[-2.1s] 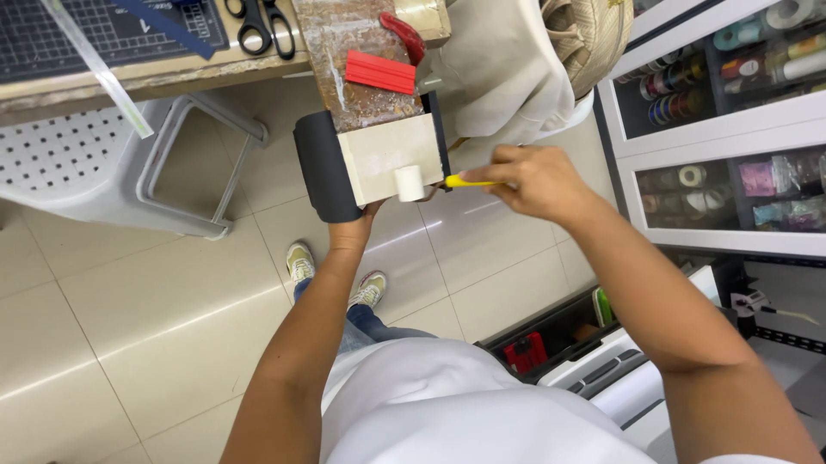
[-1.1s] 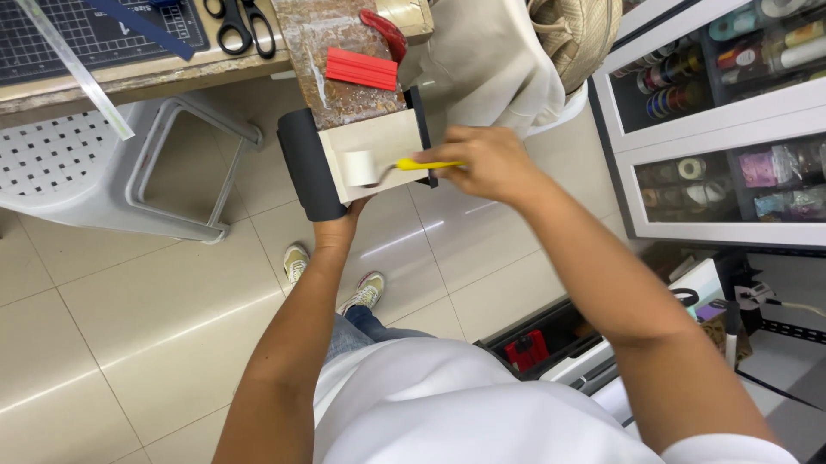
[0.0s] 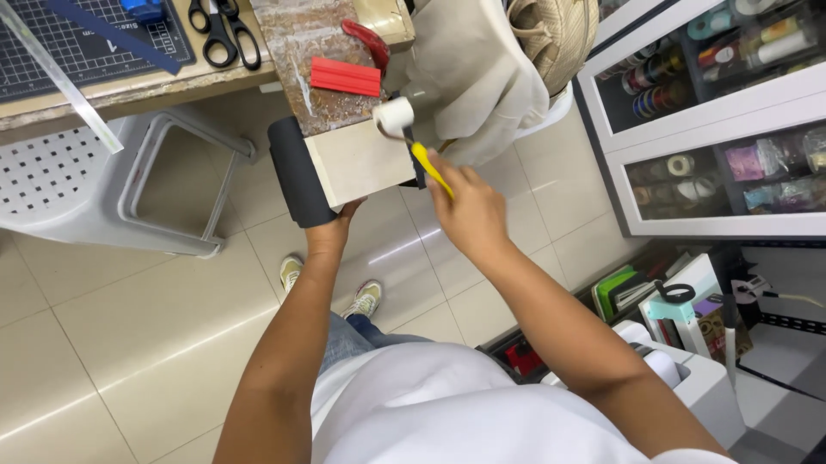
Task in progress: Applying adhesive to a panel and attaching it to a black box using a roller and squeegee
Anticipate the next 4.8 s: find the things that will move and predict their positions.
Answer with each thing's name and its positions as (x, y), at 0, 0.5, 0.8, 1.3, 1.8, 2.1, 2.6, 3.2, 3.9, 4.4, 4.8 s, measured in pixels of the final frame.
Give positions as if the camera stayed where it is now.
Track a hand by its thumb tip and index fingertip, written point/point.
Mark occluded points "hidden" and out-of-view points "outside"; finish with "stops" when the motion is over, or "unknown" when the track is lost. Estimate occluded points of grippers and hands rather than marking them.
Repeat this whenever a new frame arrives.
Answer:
small roller with yellow handle: (418, 151) (390, 159) (424, 188) outside outside stops
thin brown paintbrush: hidden hidden hidden hidden outside outside outside outside (329, 150) (330, 155) (327, 159)
cream-panelled box with black paper cover: (348, 162) (347, 151) (342, 157) (319, 170) (328, 172) (342, 172) (332, 163) (326, 155) (337, 170) stops
left hand: (359, 194)/(323, 166) (358, 202)/(319, 173) (359, 195)/(317, 162) (351, 204)/(313, 176) (357, 202)/(325, 181) (366, 209)/(346, 181) (357, 197)/(334, 172) (350, 186)/(321, 157) (362, 204)/(327, 174) stops
right hand: (433, 185)/(429, 158) (407, 200)/(403, 172) (420, 207)/(416, 182) outside outside outside outside outside (313, 138)/(323, 155) (313, 139)/(323, 157) (312, 149)/(322, 165)

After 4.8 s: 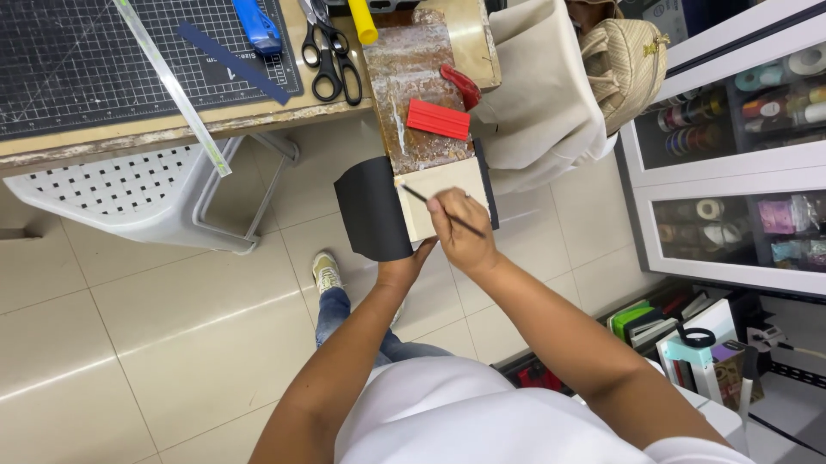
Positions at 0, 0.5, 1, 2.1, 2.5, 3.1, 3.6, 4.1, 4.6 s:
thin brown paintbrush: (443, 211) (451, 253) (462, 238) (460, 220) (458, 218) (449, 197) (479, 251) outside outside
right hand: (432, 202)/(434, 214) (440, 240)/(442, 253) (449, 229)/(448, 239) (447, 212)/(447, 224) (447, 210)/(446, 220) (441, 192)/(443, 205) (460, 231)/(457, 244) outside outside

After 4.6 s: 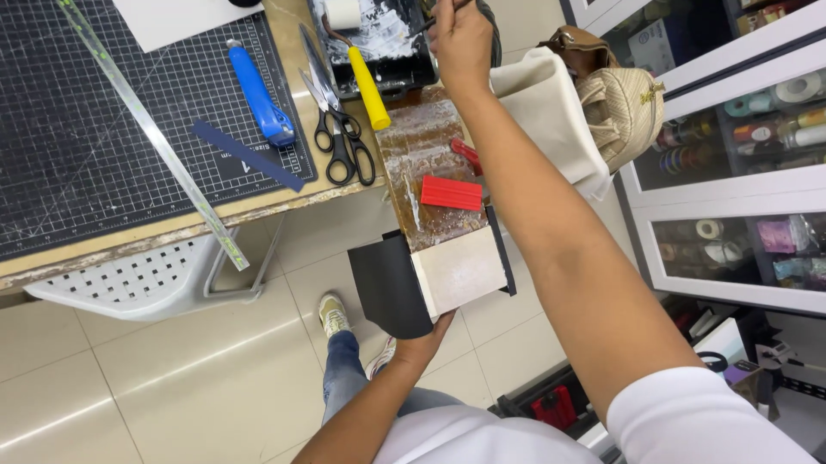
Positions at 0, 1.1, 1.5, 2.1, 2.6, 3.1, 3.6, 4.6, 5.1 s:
thin brown paintbrush: (441, 17) (590, 163) (574, 276) (581, 277) (572, 263) (575, 262) (572, 257) (579, 280) (577, 271)
right hand: outside/(435, 22) (602, 139)/(581, 158) (569, 265)/(558, 270) (576, 262)/(562, 271) (566, 250)/(555, 259) (571, 247)/(557, 256) (570, 247)/(557, 256) (573, 264)/(563, 274) (575, 259)/(562, 268)

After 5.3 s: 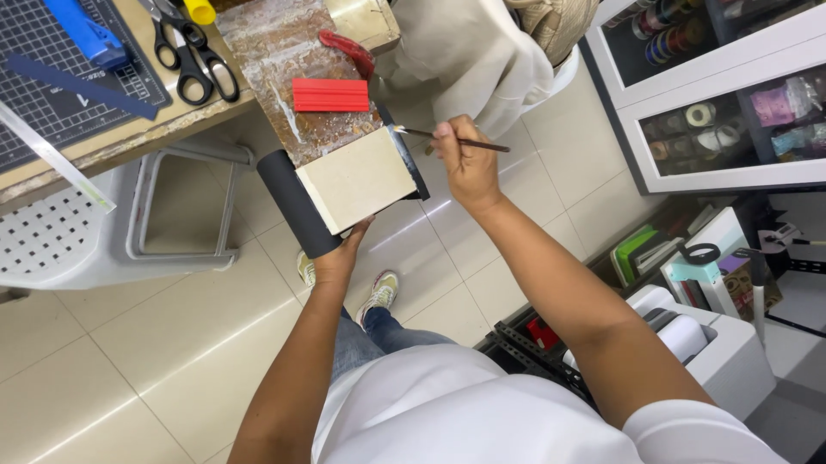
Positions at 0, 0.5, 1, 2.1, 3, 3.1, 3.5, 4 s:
thin brown paintbrush: (452, 139) (464, 179) (471, 186) (495, 158) (485, 153) (492, 149) (447, 152) (448, 156)
right hand: (442, 128)/(437, 143) (451, 166)/(450, 181) (456, 174)/(455, 188) (488, 139)/(478, 160) (481, 133)/(474, 154) (483, 132)/(475, 153) (434, 144)/(431, 150) (433, 141)/(433, 156)

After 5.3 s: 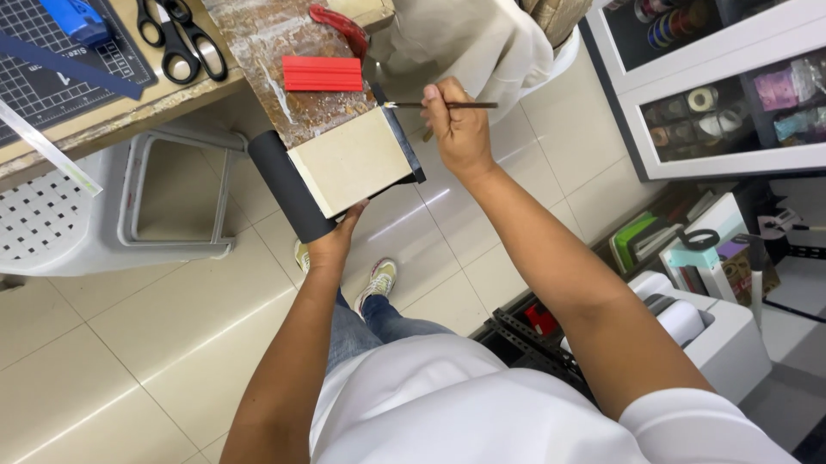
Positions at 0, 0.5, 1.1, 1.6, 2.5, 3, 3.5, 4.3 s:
thin brown paintbrush: (441, 106) (470, 160) (478, 170) (478, 163) outside hidden hidden hidden
cream-panelled box with black paper cover: (336, 168) (340, 170) (340, 169) (338, 165) (352, 179) (337, 166) stops
left hand: (364, 202)/(331, 187) (366, 210)/(319, 182) (363, 207)/(315, 181) (366, 208)/(320, 183) (360, 228)/(380, 213) (368, 205)/(329, 179) (368, 206)/(328, 181) (336, 219)/(306, 214)
right hand: (431, 93)/(431, 110) (457, 140)/(453, 160) (463, 153)/(459, 170) (465, 145)/(459, 164) outside (400, 116)/(376, 101) (435, 152)/(408, 140) (434, 171)/(418, 160)

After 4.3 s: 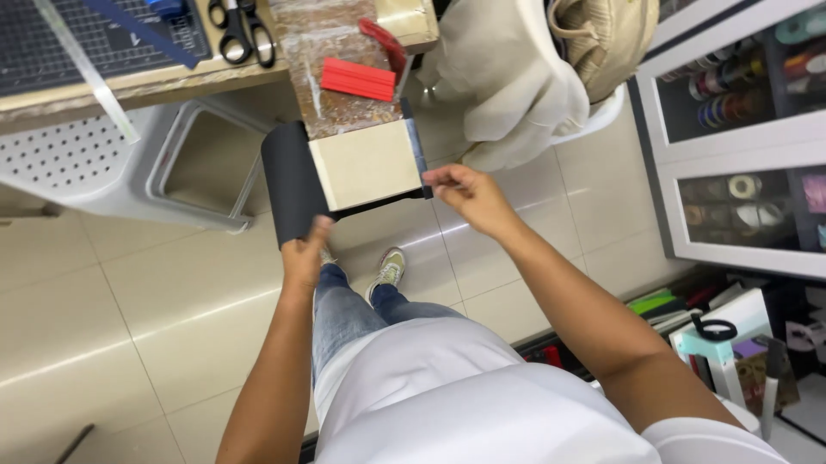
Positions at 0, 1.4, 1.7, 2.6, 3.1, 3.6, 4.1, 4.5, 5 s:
cream-panelled box with black paper cover: (348, 170) (404, 154) (407, 151) (404, 154) (398, 155) (365, 165) (356, 158) stops
red plastic squeegee: (357, 79) (357, 79) (357, 79) (357, 79) (357, 79) (340, 80) (329, 214) (327, 207) (317, 198)
left hand: (334, 214)/(310, 205) (480, 197)/(479, 149) (310, 185)/(305, 170) (316, 184)/(316, 173) (319, 184)/(311, 176) (326, 180)/(300, 180) (322, 162)/(295, 154) (317, 135)/(291, 137) (292, 91)/(295, 130)
right hand: (437, 191)/(424, 177) (476, 137)/(474, 142) (475, 146)/(479, 142) (466, 146)/(474, 144) (476, 146)/(481, 143) (342, 94)/(345, 62) (333, 202)/(323, 193) (325, 198)/(319, 191) (318, 187)/(314, 180)

